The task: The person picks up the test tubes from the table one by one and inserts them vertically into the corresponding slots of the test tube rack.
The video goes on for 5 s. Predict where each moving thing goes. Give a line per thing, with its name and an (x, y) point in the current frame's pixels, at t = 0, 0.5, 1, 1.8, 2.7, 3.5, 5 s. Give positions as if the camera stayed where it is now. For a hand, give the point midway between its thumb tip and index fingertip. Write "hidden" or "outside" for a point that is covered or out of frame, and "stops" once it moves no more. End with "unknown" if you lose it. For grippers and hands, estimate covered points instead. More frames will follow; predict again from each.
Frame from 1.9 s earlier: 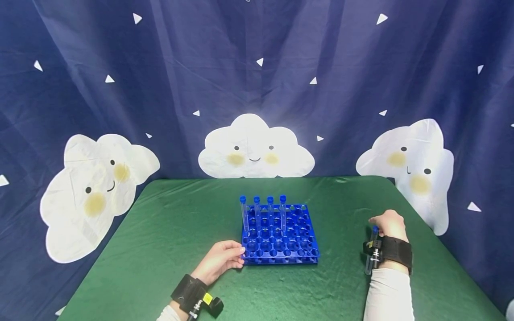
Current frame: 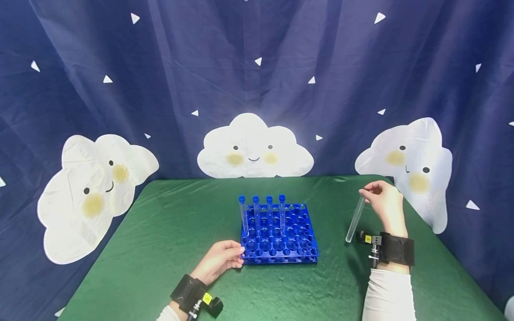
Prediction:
clear test tube with blue cap: (356, 217) (343, 202) (319, 202) (297, 212) stops
right hand: (365, 190) (352, 180) (324, 181) (297, 192) (296, 197) (297, 198) (395, 231)

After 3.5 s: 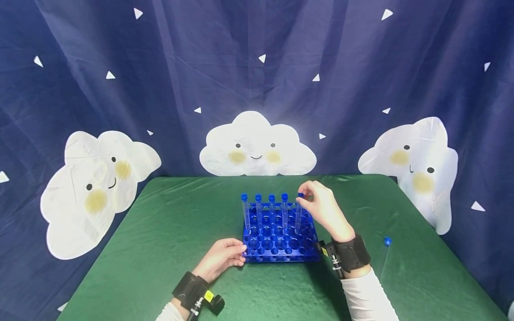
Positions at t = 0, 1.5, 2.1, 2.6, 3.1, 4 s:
clear test tube with blue cap: (385, 261) (385, 261) (385, 261) (385, 261) (392, 245) (378, 217)
right hand: (300, 197) (398, 231) (391, 241) (392, 238) (399, 220) (387, 193)

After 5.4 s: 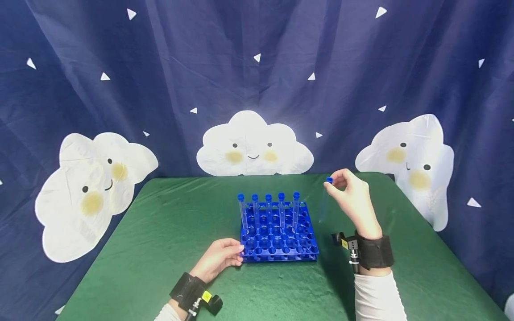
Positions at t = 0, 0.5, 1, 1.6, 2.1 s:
clear test tube with blue cap: (324, 201) (316, 203) (313, 207) (310, 212) hidden
right hand: (330, 183) (322, 185) (318, 189) (315, 196) unknown

